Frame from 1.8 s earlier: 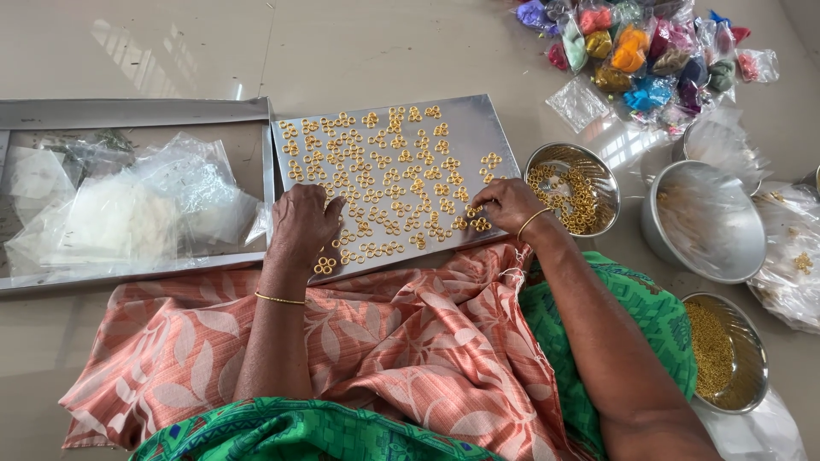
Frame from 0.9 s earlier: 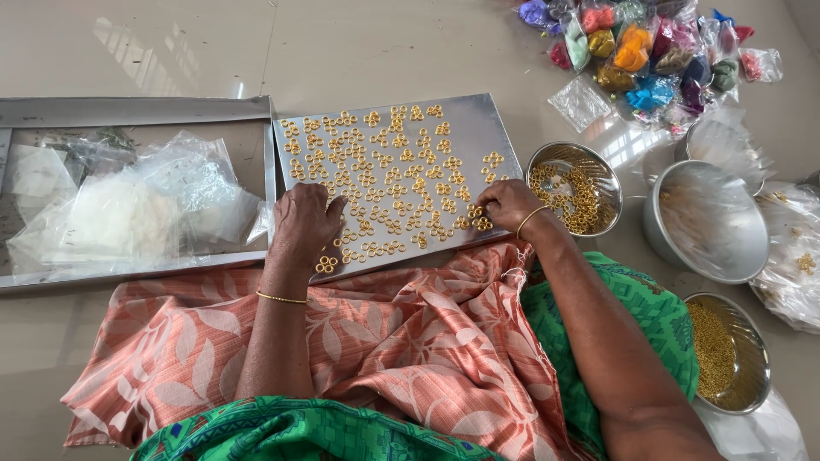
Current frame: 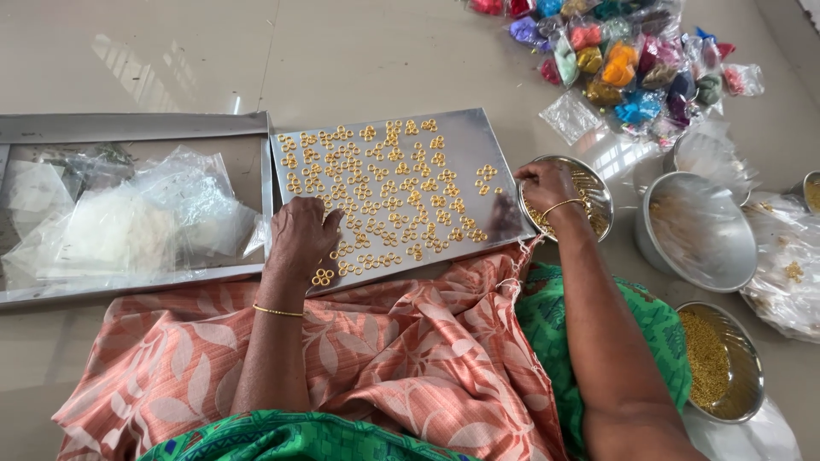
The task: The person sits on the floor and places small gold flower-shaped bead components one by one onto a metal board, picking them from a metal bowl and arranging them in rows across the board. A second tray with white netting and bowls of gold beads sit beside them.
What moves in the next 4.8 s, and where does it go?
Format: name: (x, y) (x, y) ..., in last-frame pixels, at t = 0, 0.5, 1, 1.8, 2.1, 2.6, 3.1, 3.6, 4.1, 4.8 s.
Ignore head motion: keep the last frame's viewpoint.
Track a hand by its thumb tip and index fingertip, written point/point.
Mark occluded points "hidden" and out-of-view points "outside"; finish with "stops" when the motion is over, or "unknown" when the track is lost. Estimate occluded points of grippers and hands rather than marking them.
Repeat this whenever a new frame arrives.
right hand: (524, 180)/(513, 176) (488, 196)/(485, 180) (459, 188)/(453, 171) (461, 175)/(452, 164) (459, 175)/(459, 167) (451, 179)/(459, 175) (485, 165)/(478, 156) (462, 171)/(452, 167) (470, 181)/(457, 181) (466, 174)/(457, 158)

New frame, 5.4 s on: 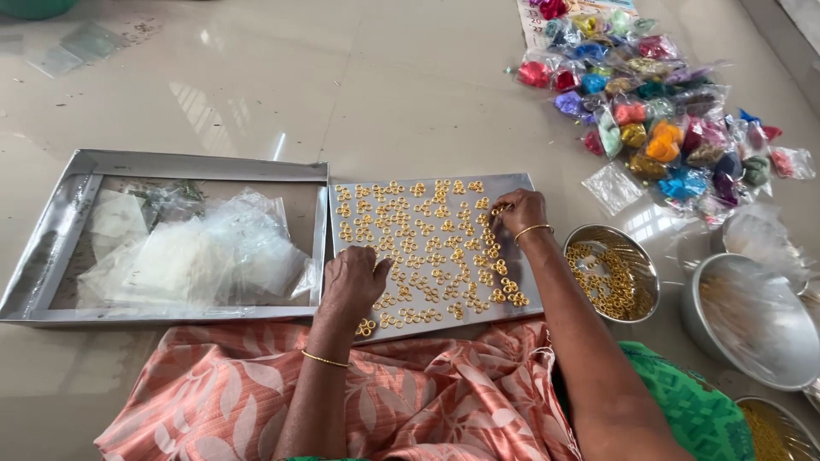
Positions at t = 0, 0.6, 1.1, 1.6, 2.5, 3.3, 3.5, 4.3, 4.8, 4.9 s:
right hand: (502, 212)/(493, 206) (501, 205)/(502, 190) (492, 193)/(496, 176) (532, 205)/(531, 193) (493, 171)/(493, 169) (452, 178)/(450, 170) (445, 169)/(440, 167) (457, 158)/(452, 159) (505, 169)/(501, 165) (506, 172)/(503, 167)

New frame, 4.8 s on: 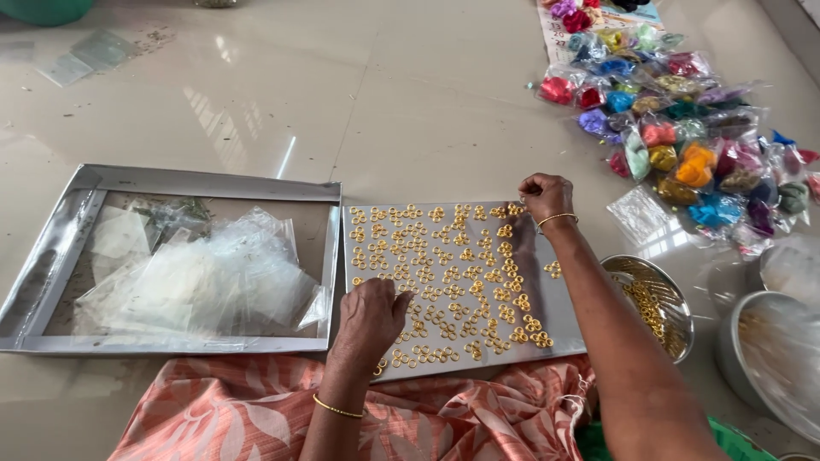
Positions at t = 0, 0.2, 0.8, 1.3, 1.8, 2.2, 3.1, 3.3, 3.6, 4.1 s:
small cluster of gold ring beads: (553, 269) (553, 269) (553, 269) (550, 272) (515, 235) (517, 229) (523, 227) (526, 227) stops
right hand: (524, 193)/(520, 189) (525, 196)/(521, 192) (577, 224)/(569, 218) (543, 275)/(554, 261) (515, 228)/(520, 222) (576, 248)/(575, 241) (535, 232)/(524, 224) (538, 236)/(525, 213) (529, 234)/(520, 218) (520, 230)/(521, 215)

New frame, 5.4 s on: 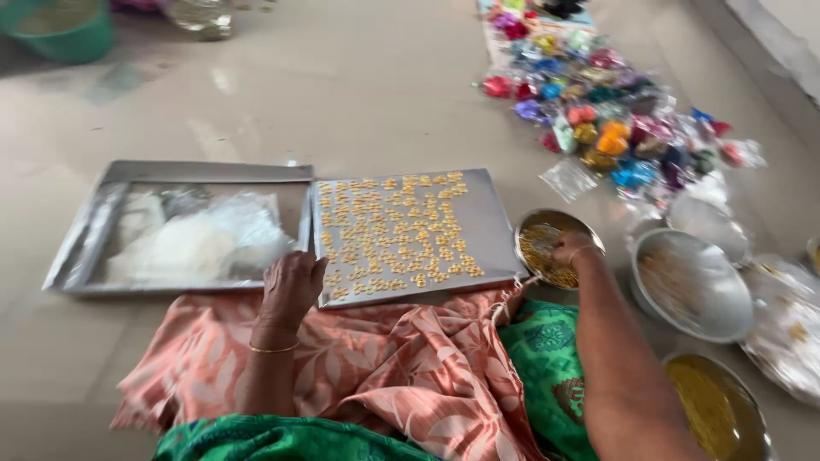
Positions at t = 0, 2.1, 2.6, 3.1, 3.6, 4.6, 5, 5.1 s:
handful of gold ring beads: hidden hidden hidden hidden (555, 269) (522, 264) (507, 262) (507, 262)
left hand: (324, 261)/(312, 271) (265, 377)/(253, 358) (265, 390)/(252, 367) (259, 387)/(247, 368) (304, 276)/(302, 293) (365, 272)/(356, 289) stops
right hand: (551, 256)/(551, 245) (509, 267)/(526, 270) (517, 266)/(524, 278) (549, 267)/(551, 271) (558, 248)/(552, 254) (497, 247)/(504, 248) (520, 241)/(515, 242) (519, 243)/(516, 241)

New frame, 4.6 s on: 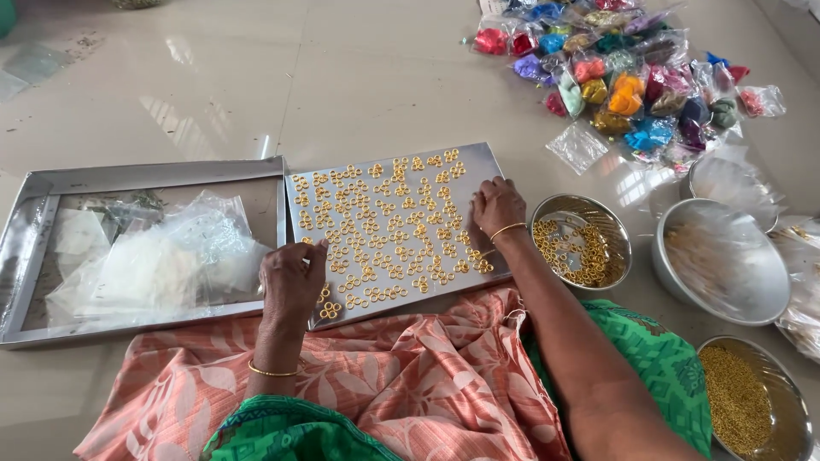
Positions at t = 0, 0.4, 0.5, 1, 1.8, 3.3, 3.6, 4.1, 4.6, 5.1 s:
handful of gold ring beads: (503, 214) (486, 214) stops
right hand: (476, 193)/(484, 194) (501, 183)/(495, 184) (499, 186)/(495, 183) (493, 174)/(493, 173) (486, 181)/(474, 179) (474, 179)/(473, 178) (499, 184)/(492, 178) (486, 194)/(482, 190) (470, 195)/(469, 193) (459, 198)/(458, 190)

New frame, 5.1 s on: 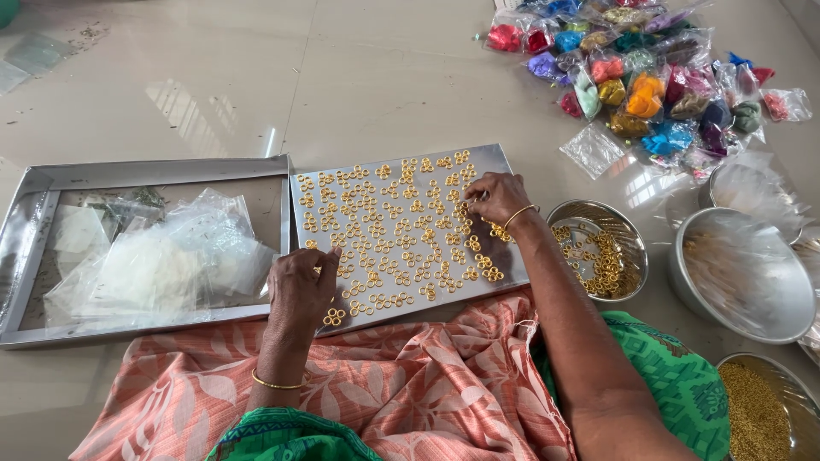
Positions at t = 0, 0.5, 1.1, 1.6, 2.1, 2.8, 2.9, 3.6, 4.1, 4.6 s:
right hand: (469, 206)/(468, 198) (483, 201)/(480, 199) (484, 200)/(479, 199) (491, 221)/(487, 214) (503, 215)/(488, 213) (508, 211)/(495, 207) (507, 213)/(493, 209) (489, 227)/(486, 222) (501, 205)/(500, 204) (483, 231)/(490, 224)

